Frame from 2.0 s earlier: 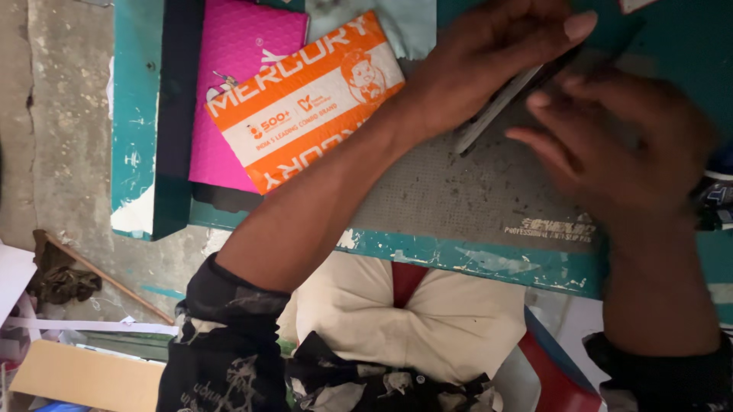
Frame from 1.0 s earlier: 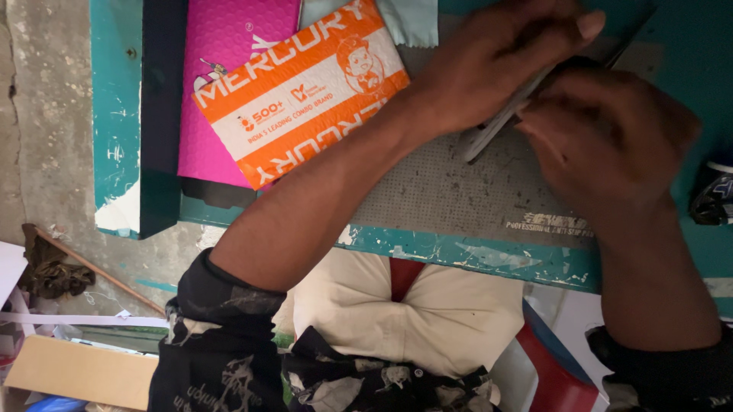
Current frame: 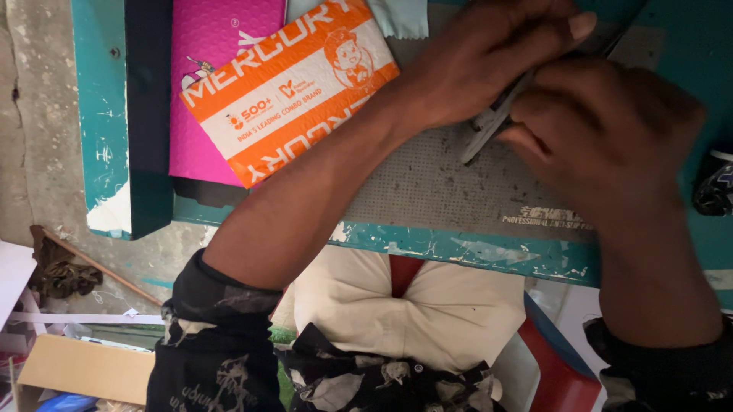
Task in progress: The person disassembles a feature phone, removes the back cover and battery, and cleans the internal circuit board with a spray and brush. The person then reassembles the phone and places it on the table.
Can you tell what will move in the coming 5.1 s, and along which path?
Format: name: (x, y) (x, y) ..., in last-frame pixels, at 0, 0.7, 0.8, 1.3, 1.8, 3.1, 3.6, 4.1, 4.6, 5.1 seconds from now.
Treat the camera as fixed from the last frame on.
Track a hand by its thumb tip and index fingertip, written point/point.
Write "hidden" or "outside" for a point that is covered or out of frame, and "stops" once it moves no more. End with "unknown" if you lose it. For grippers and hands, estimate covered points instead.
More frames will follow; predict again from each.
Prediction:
black phone front cover with keypad: (522, 94) (537, 83) (538, 85) outside outside outside outside outside outside outside
grey phone rear housing: (504, 110) (517, 94) (521, 95) outside outside outside outside outside outside outside
left hand: (598, 23)/(574, 49) (617, 7)/(605, 31) (609, 21)/(590, 46) outside outside outside outside outside outside outside
right hand: (488, 132)/(532, 105) (507, 113)/(529, 102) (516, 121)/(541, 103) (529, 118)/(597, 34) (519, 65)/outside outside outside outside outside outside

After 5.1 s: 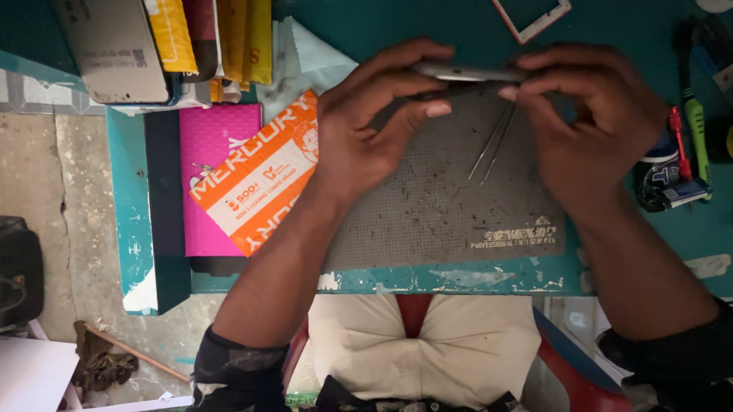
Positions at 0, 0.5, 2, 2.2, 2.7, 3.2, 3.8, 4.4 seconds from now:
black phone front cover with keypad: (470, 87) (440, 93) (424, 122) (424, 122) (426, 118) (403, 110) (402, 105) hidden
grey phone rear housing: (475, 73) (441, 72) hidden hidden (407, 119) (391, 117) (386, 114) (386, 126)
left hand: (445, 107)/(439, 84) (408, 91)/(399, 81) (402, 114)/(403, 53) (397, 115)/(400, 57) (411, 138)/(403, 62) (406, 158)/(372, 66) (401, 155)/(366, 60) (382, 123)/(367, 69)
right hand: (513, 96)/(531, 87) (474, 106)/(491, 88) (450, 124)/(452, 94) (453, 124)/(453, 100) (450, 121)/(436, 102) (402, 165)/(416, 123) (408, 149)/(410, 123) (409, 144)/(402, 114)

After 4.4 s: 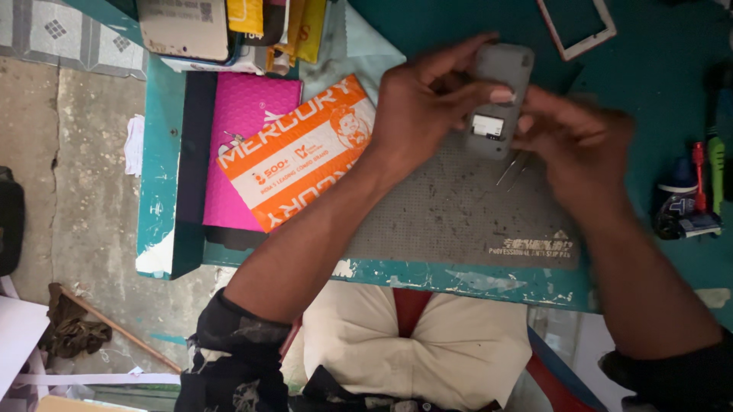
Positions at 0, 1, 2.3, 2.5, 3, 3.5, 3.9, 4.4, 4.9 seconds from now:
grey phone rear housing: (498, 101) (511, 81) (505, 105) (509, 106) (518, 104) (517, 53) (520, 56) (523, 78) (531, 87)
left hand: (497, 96)/(491, 41) (500, 80)/(500, 26) (482, 101)/(492, 62) (483, 99)/(492, 62) (489, 86)/(497, 58) (498, 61)/(493, 15) (542, 77)/(528, 14) (553, 99)/(542, 27) (567, 110)/(547, 26)
right hand: (522, 120)/(520, 90) (535, 113)/(529, 73) (523, 130)/(520, 96) (527, 132)/(522, 98) (535, 134)/(534, 104) (525, 95)/(541, 56) (537, 104)/(549, 56) (534, 124)/(548, 70) (538, 124)/(550, 79)

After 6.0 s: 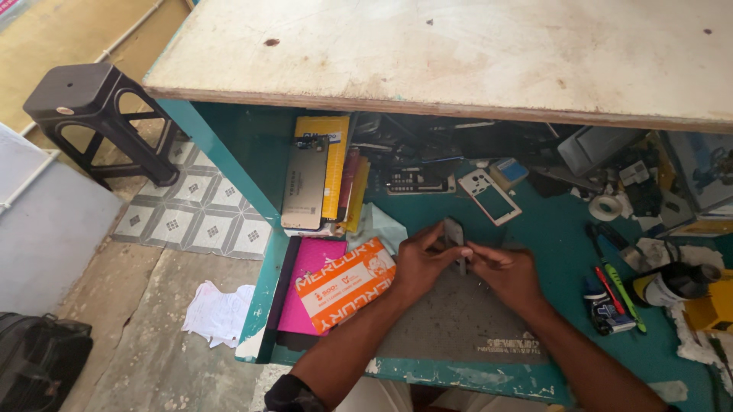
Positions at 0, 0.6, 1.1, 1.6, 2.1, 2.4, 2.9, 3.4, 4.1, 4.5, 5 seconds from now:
black phone front cover with keypad: hidden hidden (447, 342) (428, 399) (428, 376) (440, 377) (553, 345) (533, 344) stops
grey phone rear housing: (456, 243) (457, 245) (436, 343) (409, 409) (411, 386) (410, 389) (396, 383) (394, 381) outside outside outside
phone circuit board with screen: hidden hidden hidden hidden hidden hidden (396, 384) (395, 382) outside outside outside
left hand: (468, 249)/(446, 216) (469, 252)/(451, 227) (458, 362)/(436, 339) (420, 407)/(423, 393) (413, 377)/(418, 358) (410, 380)/(421, 369) (372, 374)/(406, 349) (372, 376)/(406, 347) (404, 406)/(442, 411) outside outside
right hand: (467, 259)/(467, 239) (461, 262)/(462, 238) (461, 372)/(455, 346) outside/(447, 388) (454, 384)/(447, 355) (455, 390)/(459, 363) (565, 364)/(569, 343) (551, 374)/(538, 355) outside/(468, 407) outside outside

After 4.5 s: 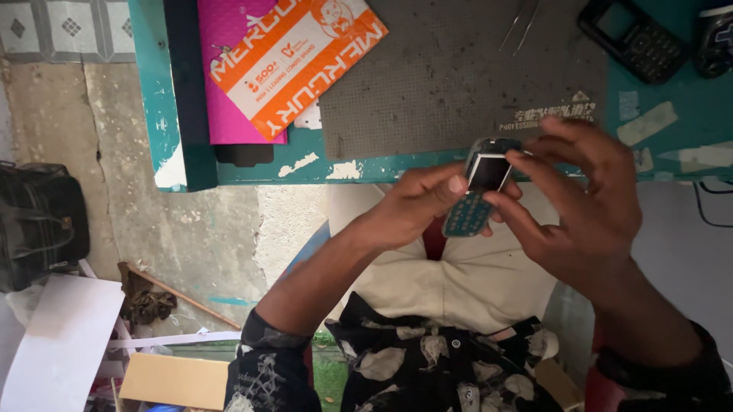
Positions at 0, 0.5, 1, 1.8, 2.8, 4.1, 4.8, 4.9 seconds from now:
grey phone rear housing: (480, 188) (484, 208) (478, 205) (369, 200) (396, 134) (409, 102) (424, 118) (424, 117)
phone circuit board with screen: (480, 192) (485, 210) (478, 212) (369, 205) (398, 137) (412, 106) (426, 124) (426, 122)
long metal tweezers: (523, 17) (523, 17) (523, 17) hidden (549, 117) (553, 130) (540, 130) (545, 120)
left hand: (458, 178)/(504, 177) (470, 195)/(507, 191) (450, 198)/(500, 188) (323, 192)/(390, 178) (368, 135)/(406, 103) (397, 114)/(419, 65) (413, 133)/(437, 88) (408, 126)/(433, 88)
right hand: (484, 196)/(514, 152) (490, 216)/(515, 209) (490, 231)/(521, 183) (479, 22)/(463, 9) (574, 93)/(566, 83) (515, 129)/(528, 112) (505, 137)/(511, 123) (513, 128)/(519, 116)

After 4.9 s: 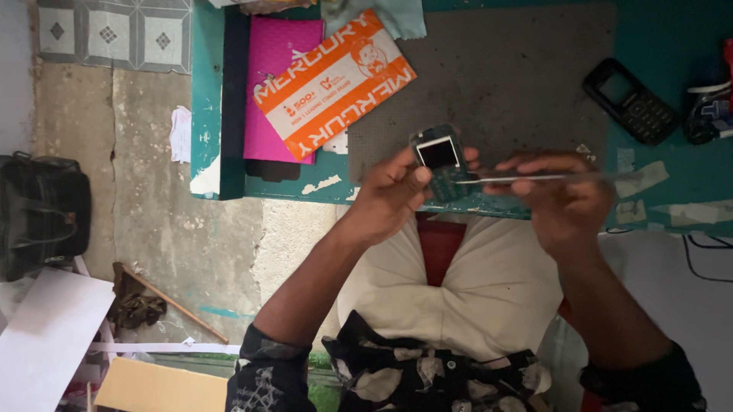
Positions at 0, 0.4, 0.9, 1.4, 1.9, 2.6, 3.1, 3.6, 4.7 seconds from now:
grey phone rear housing: (442, 164) (441, 165) (435, 171) (429, 171) (424, 168) (419, 170) (423, 165) (412, 161) (413, 159)
phone circuit board with screen: (443, 168) (444, 168) (448, 174) (460, 161) (466, 157) (459, 164) (459, 165) (466, 158) (462, 159)
long metal tweezers: (547, 177) (550, 164) (552, 163) (566, 155) (572, 152) (576, 158) (562, 140) (547, 121) (547, 121)
left hand: (428, 171)/(451, 139) (428, 171)/(450, 145) (428, 181)/(448, 144) (417, 169)/(443, 137) (445, 173)/(447, 152) (440, 171)/(444, 153) (440, 175)/(442, 153) (424, 161)/(427, 123) (427, 156)/(431, 118)
right hand: (520, 181)/(526, 171) (529, 171)/(525, 160) (532, 168)/(528, 157) (551, 154)/(547, 152) (557, 148)/(560, 141) (574, 137)/(592, 112) (550, 151)/(569, 130) (500, 186)/(511, 174) (497, 184)/(512, 170)

